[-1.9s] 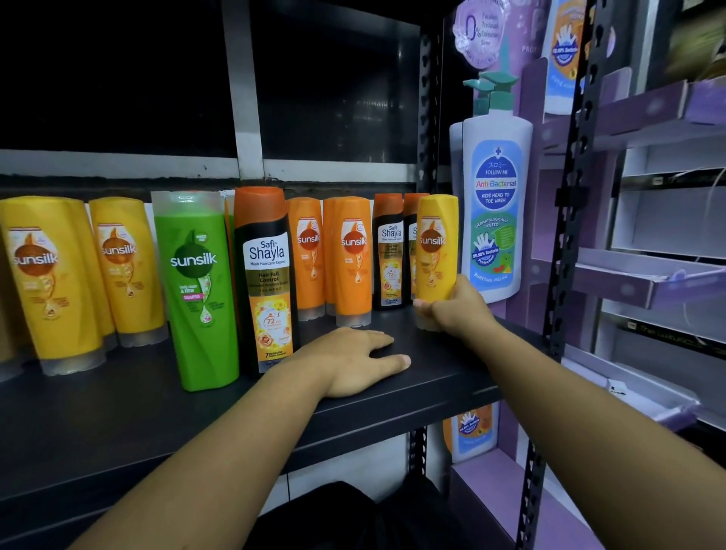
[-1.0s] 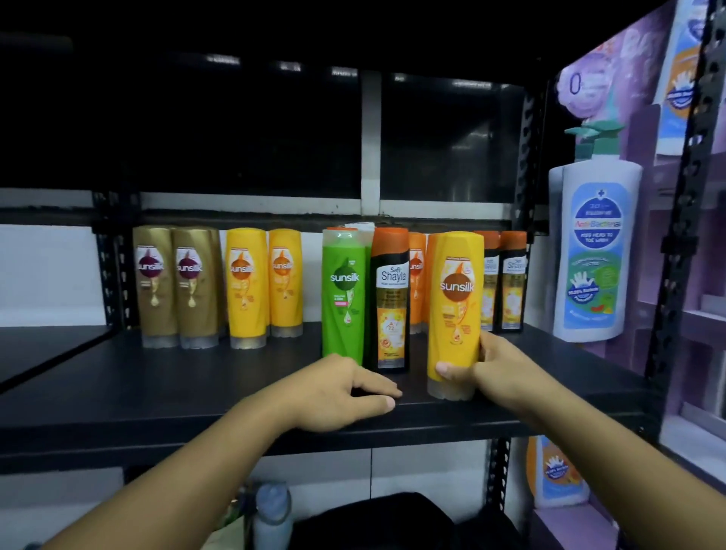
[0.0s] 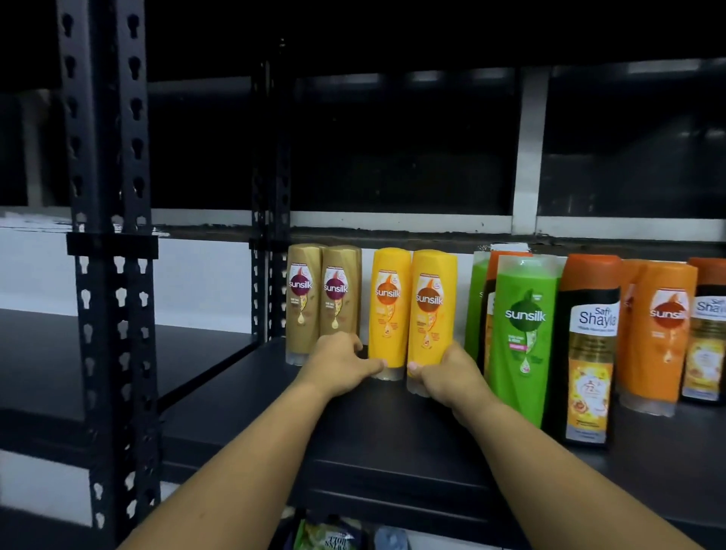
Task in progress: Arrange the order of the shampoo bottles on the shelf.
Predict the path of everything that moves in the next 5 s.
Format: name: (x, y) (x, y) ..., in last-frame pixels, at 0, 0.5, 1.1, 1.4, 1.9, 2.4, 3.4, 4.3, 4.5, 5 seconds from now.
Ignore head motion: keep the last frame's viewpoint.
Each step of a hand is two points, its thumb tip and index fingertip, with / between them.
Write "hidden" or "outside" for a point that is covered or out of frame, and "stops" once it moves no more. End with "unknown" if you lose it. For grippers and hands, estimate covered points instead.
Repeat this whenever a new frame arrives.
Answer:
green Sunsilk bottle: (523, 338) (523, 338) (523, 338) (523, 338) (521, 346) (487, 338) (620, 353) (644, 348) (652, 353) (652, 349)
black Safi Shayla bottle with orange cap: (588, 347) (588, 347) (588, 347) (588, 347) (584, 348) (635, 347) (690, 345) (712, 344) stops
black Safi Shayla bottle with orange cap: (491, 308) (491, 308) (491, 308) (491, 308) (491, 308) (491, 308) (491, 308) (513, 341) (554, 353) outside
left hand: (385, 362)/(362, 361) (386, 344)/(369, 337) (376, 367)/(366, 379) (399, 376)/(395, 386) (554, 384)/(513, 335) (515, 370)/(479, 329) (633, 413)/(601, 371) (546, 369)/(510, 324) (572, 384)/(545, 329) (679, 427)/(683, 405)
right hand: (408, 367)/(429, 351) (413, 365)/(439, 344) (411, 367)/(434, 338) (456, 414)/(455, 390) (572, 390)/(617, 342) (613, 374)/(663, 350) (699, 382)/outside (614, 381)/(692, 340) (659, 374)/(709, 344) outside

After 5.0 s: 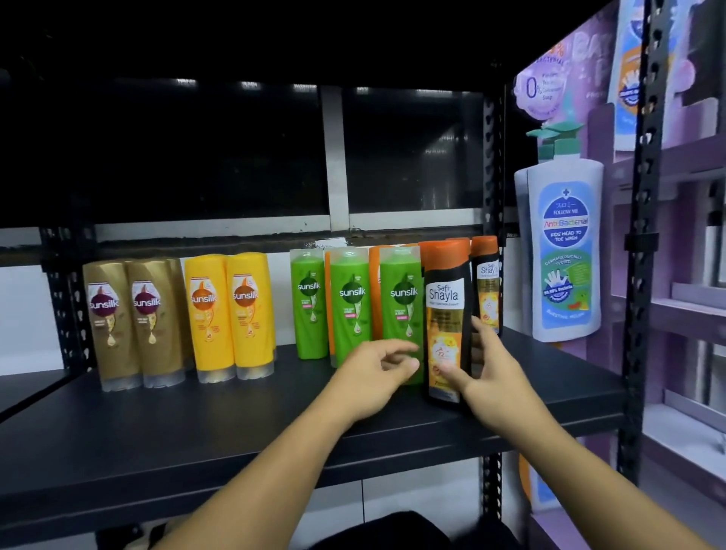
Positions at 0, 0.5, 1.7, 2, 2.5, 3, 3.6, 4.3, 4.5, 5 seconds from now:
black Safi Shayla bottle with orange cap: (447, 322) (462, 311) (462, 311) (462, 311) (462, 311) (462, 311) (462, 311) hidden hidden hidden
orange Sunsilk bottle: (329, 304) (329, 304) (327, 304) (325, 309) (306, 315) (344, 330) (435, 326) (473, 318) stops
left hand: (415, 364)/(420, 348) (360, 398)/(362, 393) (333, 336)/(331, 320) (323, 333)/(317, 305) (302, 339)/(301, 313) (326, 373)/(337, 368) (348, 409)/(349, 386) (377, 406)/(372, 388) (376, 406)/(368, 392) (332, 375)/(327, 385)
right hand: (439, 367)/(456, 320) (415, 380)/(421, 357) (320, 410)/(325, 384) (321, 410)/(327, 385) (329, 380)/(339, 364) (332, 385)/(355, 326) (417, 376)/(445, 336) (456, 366)/(486, 341) (462, 366)/(500, 338) (345, 414)/(354, 404)

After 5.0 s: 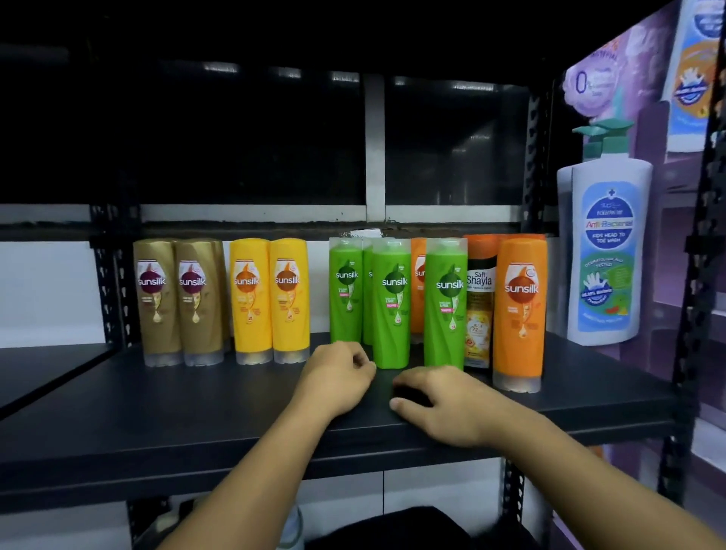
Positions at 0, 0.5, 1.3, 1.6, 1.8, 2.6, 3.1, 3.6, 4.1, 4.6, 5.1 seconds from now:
green Sunsilk bottle: (446, 304) (446, 304) (446, 304) (446, 304) (446, 304) (446, 304) (444, 306) (399, 303) (387, 297) stops
green Sunsilk bottle: (391, 303) (397, 302) (346, 298) stops
left hand: (372, 362)/(367, 373) (404, 336)/(381, 313) (348, 327)/(333, 312) (348, 326)/(333, 311) (349, 325)/(334, 312) (352, 357)/(343, 334) (351, 381)/(350, 368) stops
right hand: (391, 401)/(395, 393) (388, 399)/(386, 381) (388, 397)/(380, 369) (387, 397)/(379, 369) (387, 395)/(379, 367) (386, 394)/(384, 369) (429, 346)/(465, 320) (390, 340)/(419, 319) (384, 340)/(403, 315) stops

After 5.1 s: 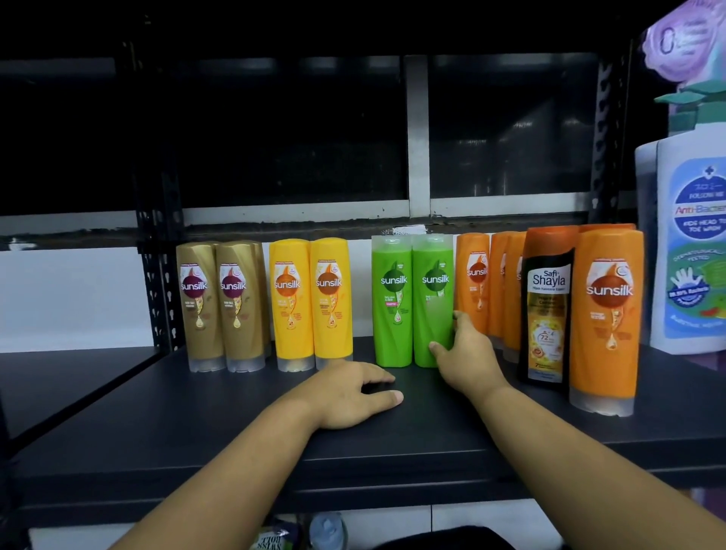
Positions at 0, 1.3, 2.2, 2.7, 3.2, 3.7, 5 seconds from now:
black Safi Shayla bottle with orange cap: (547, 306) (547, 306) (547, 306) (550, 304) (589, 308) (628, 306) (626, 302)
black Safi Shayla bottle with orange cap: hidden outside outside (648, 305) (694, 309) (719, 308) (696, 306)
orange Sunsilk bottle: (607, 321) (602, 317) (480, 314) stops
left hand: (400, 394)/(396, 374) (545, 383)/(538, 362) (514, 339)/(482, 293) (564, 347)/(510, 284) (602, 358)/(578, 316) (627, 364)/(612, 318) (489, 366)/(457, 326)
right hand: (434, 346)/(451, 316) (609, 354)/(644, 317) (606, 347)/(609, 351) (589, 358)/(624, 307) (646, 356)/(677, 321) (680, 362)/(694, 322) (529, 377)/(535, 367)

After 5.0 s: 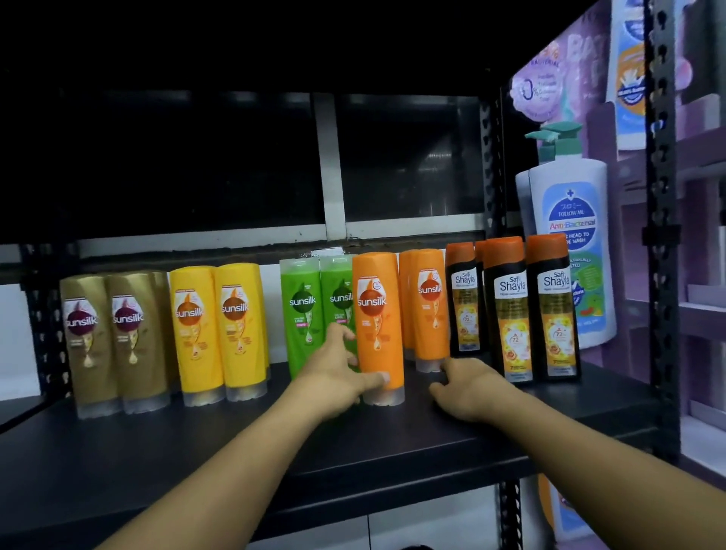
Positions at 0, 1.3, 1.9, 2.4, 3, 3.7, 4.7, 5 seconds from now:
black Safi Shayla bottle with orange cap: (509, 311) (509, 311) (509, 311) (509, 311) (509, 311) (509, 311) (506, 308) (486, 305)
black Safi Shayla bottle with orange cap: (554, 307) (554, 307) (554, 307) (554, 307) (554, 307) (554, 307) (548, 305) (524, 300)
orange Sunsilk bottle: (378, 328) (391, 312) stops
left hand: (387, 376)/(359, 341) (403, 348)/(376, 312) (398, 345)/(365, 303) (398, 346)/(365, 305) (399, 346)/(370, 304) (446, 376)/(448, 368) (529, 368)/(494, 291) (509, 353)/(478, 301)
right hand: (430, 384)/(439, 374) (420, 347)/(435, 312) (427, 352)/(436, 311) (424, 350)/(437, 308) (423, 342)/(439, 303) (472, 387)/(463, 364) (544, 353)/(554, 321) (521, 347)/(533, 320)

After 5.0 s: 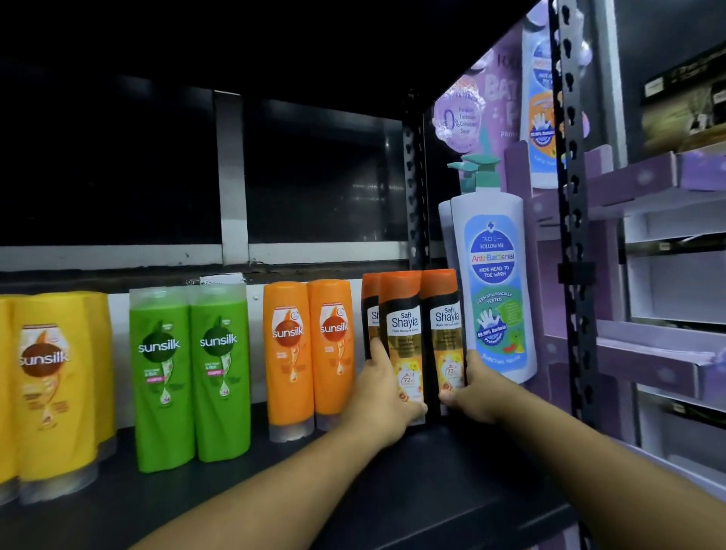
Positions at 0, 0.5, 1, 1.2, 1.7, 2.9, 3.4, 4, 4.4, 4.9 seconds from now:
black Safi Shayla bottle with orange cap: (403, 346) (394, 344) (392, 344) (391, 343) (389, 342) stops
black Safi Shayla bottle with orange cap: (444, 340) (440, 339) (433, 339) (432, 338) stops
left hand: (425, 406)/(393, 342) (417, 398)/(385, 347) (404, 398)/(376, 345) (401, 397)/(376, 347) (391, 397)/(370, 351) (386, 398)/(366, 353) (395, 395)/(381, 375) (320, 470)/(325, 446) (283, 421)/(278, 379) (300, 385)/(263, 322)
right hand: (440, 396)/(453, 363) (438, 395)/(443, 369) (437, 394)/(442, 364) (435, 395)/(441, 363) (434, 393)/(435, 356) (431, 386)/(438, 354) (436, 363)/(445, 349) (395, 443)/(388, 441) (334, 412)/(341, 371) (319, 398)/(351, 347)

